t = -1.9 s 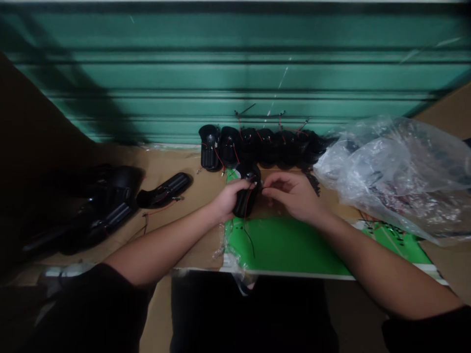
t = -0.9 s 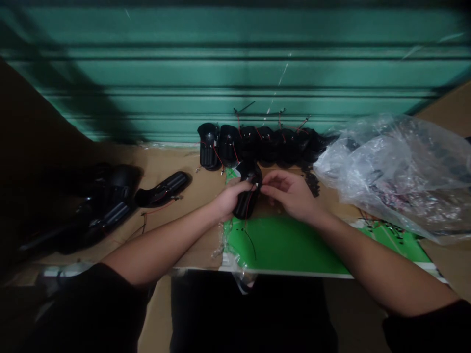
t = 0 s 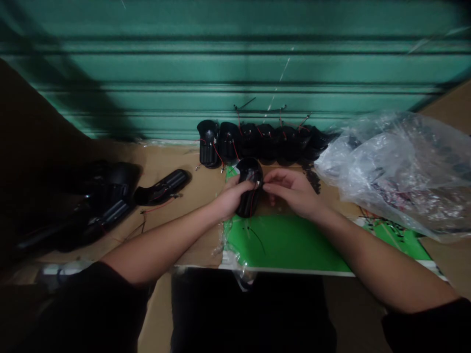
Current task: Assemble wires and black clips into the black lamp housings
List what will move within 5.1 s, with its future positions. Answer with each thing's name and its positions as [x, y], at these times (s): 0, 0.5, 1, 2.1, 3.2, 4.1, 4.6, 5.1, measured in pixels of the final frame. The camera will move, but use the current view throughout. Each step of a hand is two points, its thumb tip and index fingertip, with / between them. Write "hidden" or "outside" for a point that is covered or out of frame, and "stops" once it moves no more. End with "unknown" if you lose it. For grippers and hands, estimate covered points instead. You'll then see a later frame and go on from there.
left hand: [259, 184]/[254, 183] [259, 185]/[255, 183] [262, 186]/[256, 183] [262, 184]/[256, 181] [267, 188]/[261, 188] [269, 190]/[262, 190] [253, 180]/[251, 183] [255, 182]/[252, 184]
right hand: [262, 191]/[264, 184] [261, 193]/[265, 185] [265, 190]/[265, 181] [264, 189]/[265, 185] [264, 197]/[270, 193] [264, 197]/[272, 195] [264, 186]/[261, 185] [264, 187]/[263, 185]

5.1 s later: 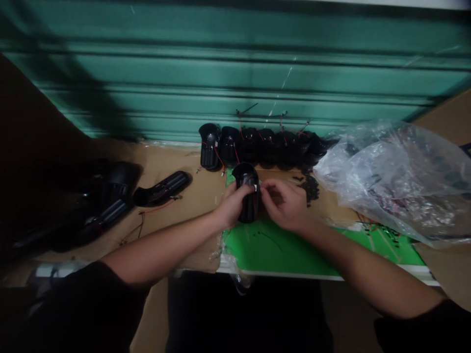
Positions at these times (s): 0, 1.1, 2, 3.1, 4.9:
black lamp housing with wires: [247, 193] [247, 193] [259, 203] [231, 138] [231, 136]
black lamp housing with wires: [162, 190] [162, 190] [162, 190] [162, 190] [250, 215]
left hand: [255, 186]/[252, 187] [255, 186]/[251, 184] [268, 200]/[263, 189] [233, 155]/[219, 135] [249, 241]/[273, 240]
right hand: [265, 191]/[264, 189] [265, 191]/[264, 189] [271, 185]/[266, 181] [257, 200]/[252, 198] [275, 189]/[270, 193]

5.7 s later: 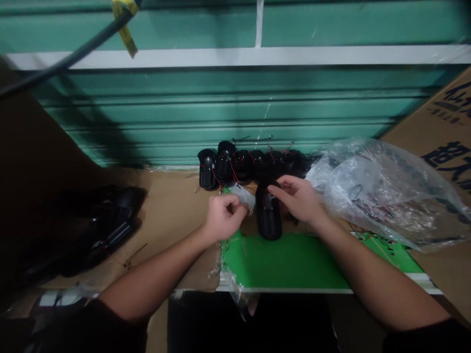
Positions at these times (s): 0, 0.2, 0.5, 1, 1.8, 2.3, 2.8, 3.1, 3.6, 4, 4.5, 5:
black lamp housing with wires: [269, 210] [269, 208] [266, 209] [262, 214] [243, 201] [240, 199] [244, 201] [243, 201] [246, 204] [247, 208] stops
left hand: [247, 205]/[235, 217] [250, 200]/[246, 219] [248, 198]/[248, 202] [256, 208]/[255, 201] [257, 209]/[253, 199] [253, 204]/[249, 194] [249, 195]/[231, 196] [252, 197]/[230, 194] [252, 197]/[243, 192] [252, 203]/[246, 192] [253, 205]/[245, 193] [253, 207]/[247, 193]
right hand: [268, 188]/[273, 191] [271, 185]/[276, 190] [267, 186]/[274, 192] [261, 193]/[266, 197] [260, 195]/[263, 197] [259, 204]/[260, 200] [261, 199]/[260, 194] [259, 201]/[258, 195] [256, 206]/[256, 201] [257, 203]/[255, 199] [259, 204]/[255, 201] [259, 205]/[253, 204]

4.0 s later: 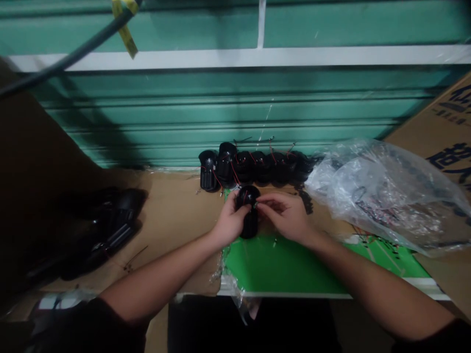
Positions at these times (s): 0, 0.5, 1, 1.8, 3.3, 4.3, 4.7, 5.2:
small black clip: hidden hidden hidden hidden [291, 193] [263, 201] stops
left hand: [254, 205]/[247, 194] [254, 208]/[246, 194] [255, 209]/[248, 195] [256, 210]/[248, 197] [249, 209]/[254, 206] stops
right hand: [258, 206]/[256, 202] [261, 206]/[256, 204] [260, 207]/[254, 206] [256, 211]/[259, 211] [298, 192]/[295, 193] [265, 207]/[266, 202] [266, 205]/[260, 197] [265, 209]/[265, 204]

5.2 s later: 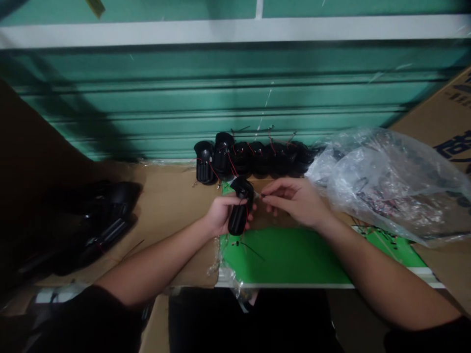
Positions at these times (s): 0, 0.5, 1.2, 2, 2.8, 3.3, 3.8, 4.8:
small black clip: [263, 195] [260, 197] [254, 202] [257, 204] [259, 204] [255, 199] stops
left hand: [246, 201]/[253, 197] [246, 202]/[252, 199] [246, 202]/[251, 202] [250, 204]/[256, 206] [253, 206]/[258, 207] [252, 201]/[254, 202] [253, 199]/[253, 198] [254, 200]/[248, 194]
right hand: [263, 202]/[263, 196] [262, 203]/[260, 195] [258, 207]/[254, 201] [261, 203]/[258, 204] [261, 204]/[260, 204] [256, 204]/[255, 199] stops

